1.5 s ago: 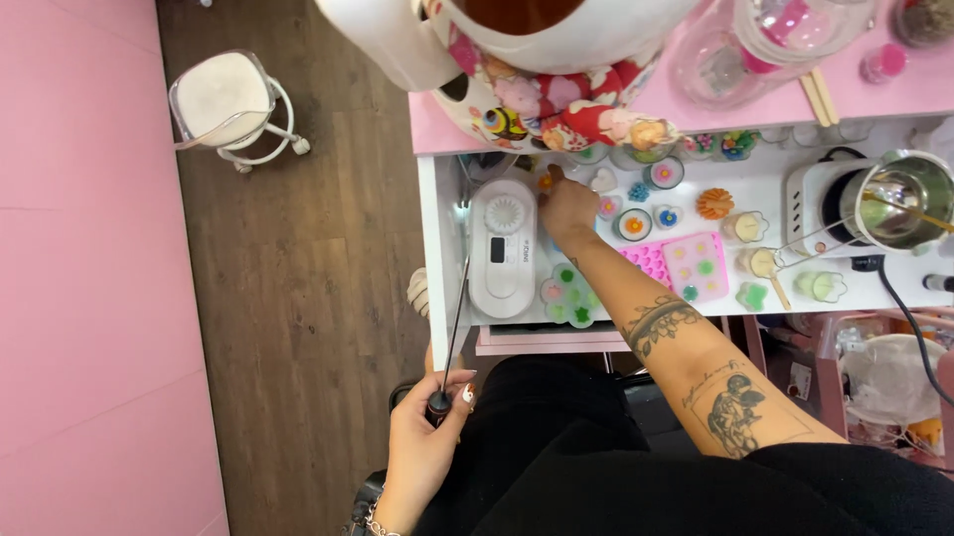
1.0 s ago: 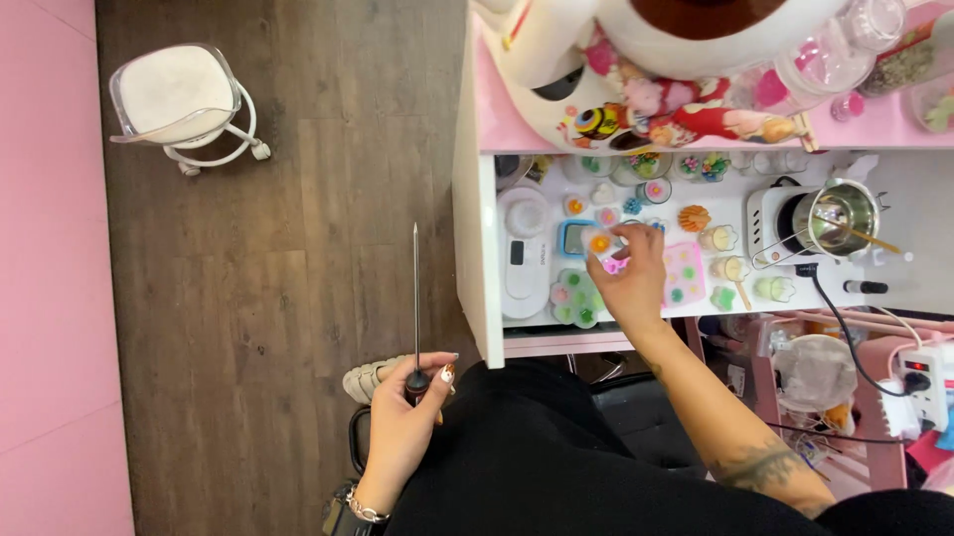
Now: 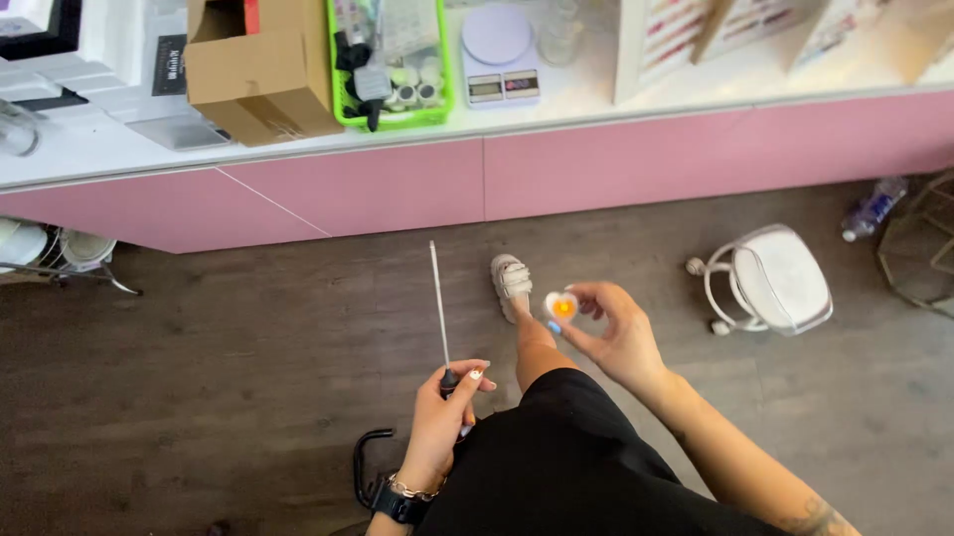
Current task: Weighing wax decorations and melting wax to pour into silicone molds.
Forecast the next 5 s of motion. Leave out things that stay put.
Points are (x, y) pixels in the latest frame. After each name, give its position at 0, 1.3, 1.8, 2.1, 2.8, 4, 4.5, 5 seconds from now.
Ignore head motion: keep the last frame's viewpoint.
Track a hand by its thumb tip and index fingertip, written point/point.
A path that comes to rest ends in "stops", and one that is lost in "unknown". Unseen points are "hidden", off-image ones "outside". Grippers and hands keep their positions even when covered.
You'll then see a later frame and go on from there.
probe thermometer with black handle: (446, 342) (333, 237) (343, 220) (346, 222) (348, 216) (361, 211) (580, 181) (684, 493)
white heart wax decoration with orange flower: (562, 307) (477, 69) (447, 53) (447, 53) (447, 53) (481, 61) (675, 161) outside
left hand: (473, 373)/(484, 364) (378, 252)/(383, 251) (382, 235)/(389, 232) (385, 238)/(392, 236) (387, 233)/(395, 231) (395, 229)/(402, 227) (591, 209)/(596, 223) (655, 527)/(634, 532)
right hand: (559, 326)/(571, 291) (481, 105)/(489, 75) (496, 200)/(492, 197) (495, 190)/(489, 190) (495, 195)/(488, 195) (484, 97)/(492, 71) (638, 221)/(668, 195) outside

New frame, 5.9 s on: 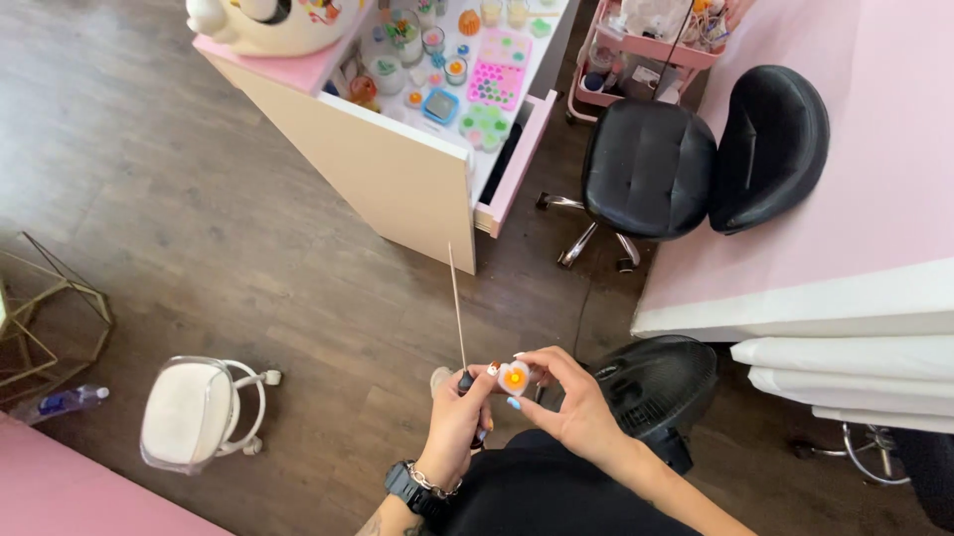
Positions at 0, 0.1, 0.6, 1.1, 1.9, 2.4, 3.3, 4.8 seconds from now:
probe thermometer with black handle: (461, 342) (446, 317) (361, 241) (351, 230) (384, 359) (393, 366) (393, 325) outside
white heart wax decoration with orange flower: (514, 377) (494, 347) (507, 193) (419, 84) (409, 101) (404, 110) (404, 110) hidden
orange ribbed wax ball: (470, 22) (470, 22) (470, 22) (470, 22) (470, 22) (440, 27) (435, 19) outside
left hand: (489, 371)/(500, 377) (471, 343)/(484, 350) (389, 257)/(407, 256) (385, 219)/(393, 220) (432, 339)/(434, 324) (435, 342)/(439, 331) (431, 303)/(433, 297) outside
right hand: (515, 408)/(516, 362) (498, 378)/(500, 333) (506, 217)/(512, 183) (428, 85)/(418, 65) (427, 63)/(423, 60) (449, 29)/(439, 24) (441, 28)/(435, 17) outside

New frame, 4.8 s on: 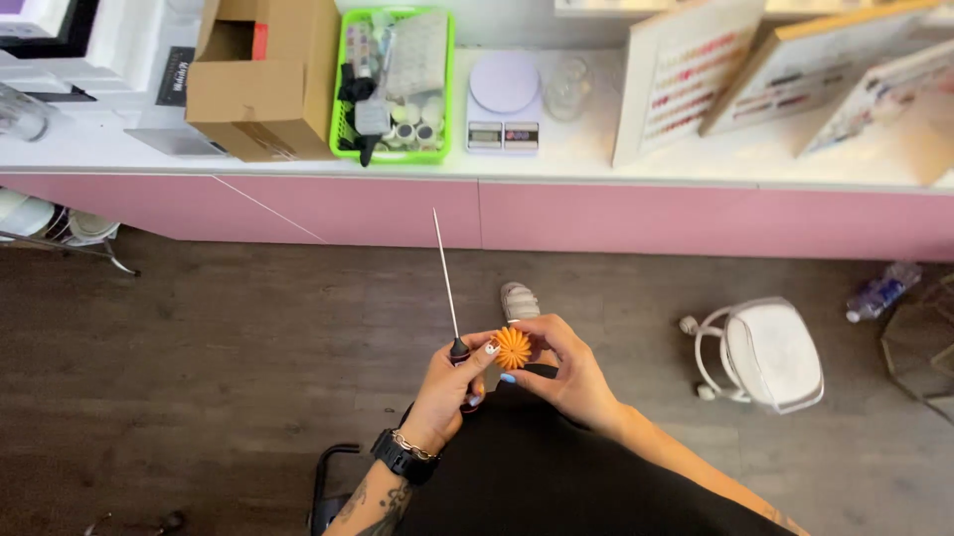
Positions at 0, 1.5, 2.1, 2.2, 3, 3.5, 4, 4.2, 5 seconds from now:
probe thermometer with black handle: (452, 310) (225, 225) (246, 200) (256, 203) (268, 200) (266, 222) (237, 298) (219, 332) outside
orange ribbed wax ball: (511, 347) (383, 43) (337, 55) (337, 55) (337, 55) (337, 55) (389, 106) (392, 136) outside
left hand: (490, 346)/(499, 339) (263, 235)/(279, 231) (287, 220)/(297, 216) (292, 221)/(303, 217) (306, 220)/(313, 223) (305, 237)/(313, 239) (280, 294)/(288, 292) (263, 323)/(271, 320) outside
right hand: (511, 374)/(515, 322) (439, 91)/(450, 71) (468, 165)/(464, 163) (470, 164)/(466, 164) (460, 191)/(464, 194) (442, 169)/(456, 143) (447, 152)/(457, 128) (452, 159)/(469, 141) outside

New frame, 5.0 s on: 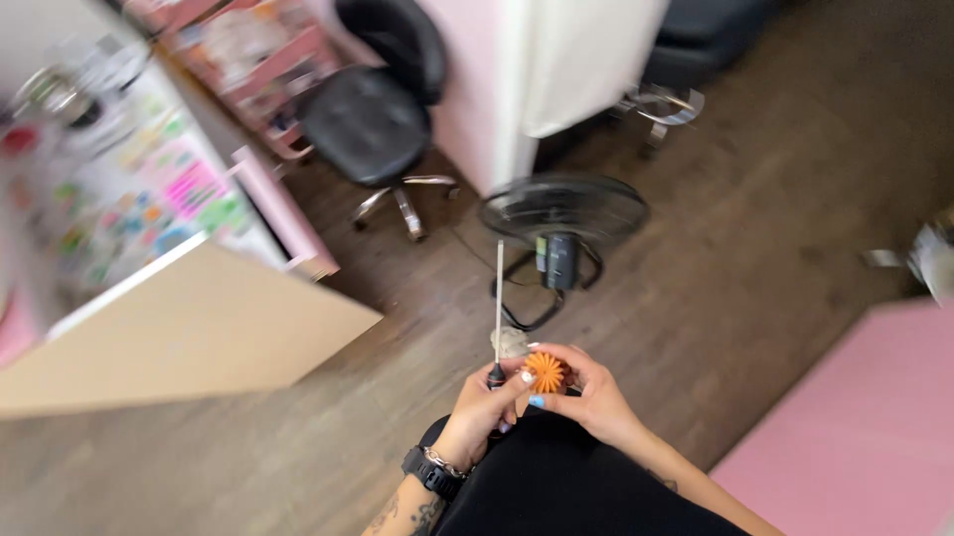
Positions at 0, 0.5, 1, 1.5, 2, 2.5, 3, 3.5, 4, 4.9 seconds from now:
probe thermometer with black handle: (498, 337) (289, 298) (158, 263) (86, 260) (91, 275) (111, 244) (92, 238) stops
orange ribbed wax ball: (543, 372) (244, 305) (112, 227) (118, 162) (81, 178) (86, 197) (94, 189) stops
left hand: (527, 376)/(532, 367) (320, 322)/(327, 318) (187, 268)/(194, 266) (114, 260)/(119, 274) (106, 260)/(113, 260) (120, 230)/(119, 238) (99, 224)/(103, 232) stops
right hand: (541, 397)/(540, 346) (329, 339)/(309, 296) (208, 269)/(180, 237) (164, 183)/(146, 157) (101, 190)/(105, 179) (102, 203)/(86, 193) (97, 200)/(85, 202) (115, 209)/(113, 208) (108, 212)/(104, 206) (102, 205)/(99, 200)

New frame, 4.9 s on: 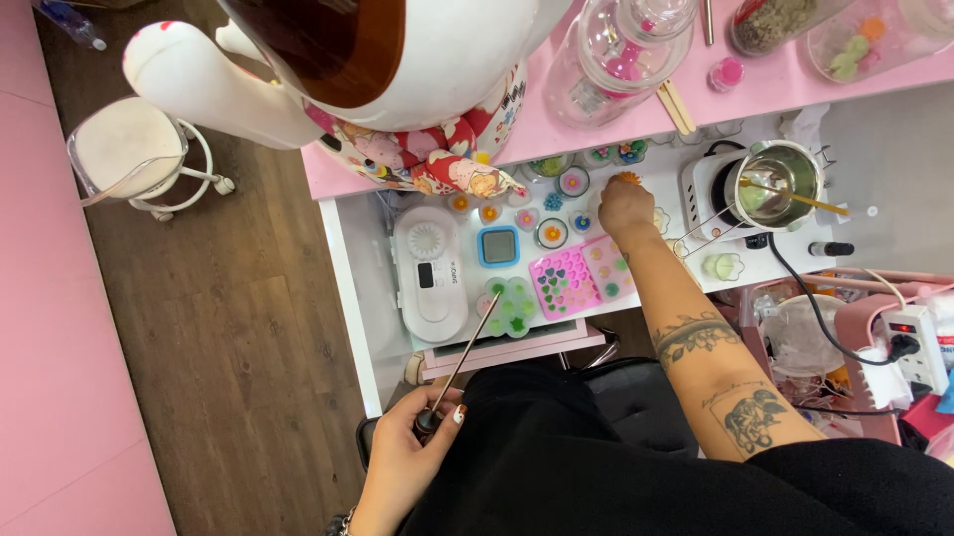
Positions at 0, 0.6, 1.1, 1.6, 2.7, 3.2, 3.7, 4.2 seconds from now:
probe thermometer with black handle: (447, 384) (370, 517) outside outside outside outside outside outside
left hand: (459, 418)/(456, 400) outside/(386, 535) outside outside outside outside outside outside
right hand: (600, 202)/(611, 194) (524, 497)/(534, 497) outside unknown

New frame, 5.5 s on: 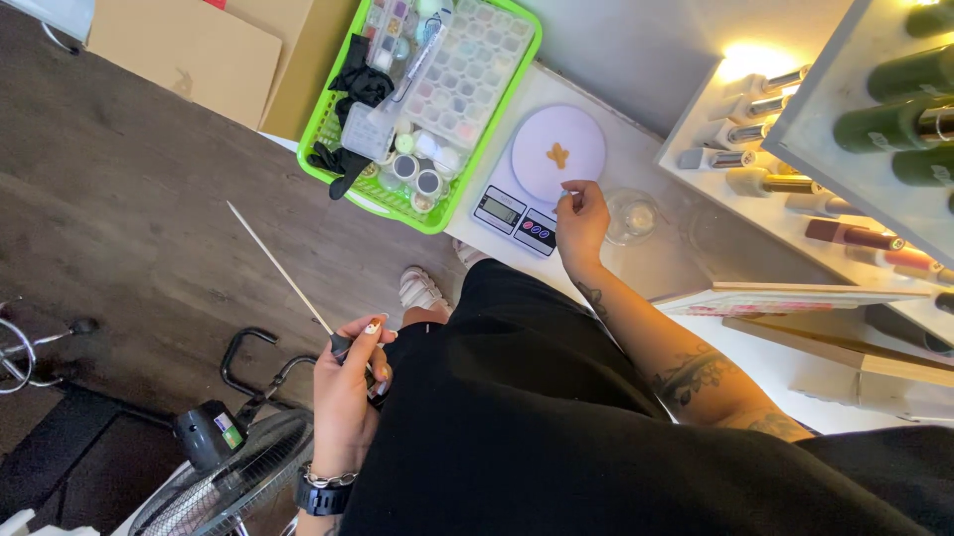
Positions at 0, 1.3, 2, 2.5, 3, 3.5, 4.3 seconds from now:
probe thermometer with black handle: (313, 311) (308, 313) (307, 314) (289, 351) outside outside outside
small tan gingerbread-man wax piece: (558, 155) (558, 155) (558, 155) (544, 176) outside outside outside
left hand: (371, 329)/(379, 321) (364, 328)/(373, 320) (363, 328)/(372, 320) (347, 361)/(358, 351) outside outside outside
right hand: (566, 195)/(565, 186) (562, 160)/(579, 142) (565, 167)/(579, 150) (567, 175)/(586, 163) (468, 173)/(480, 186) outside outside

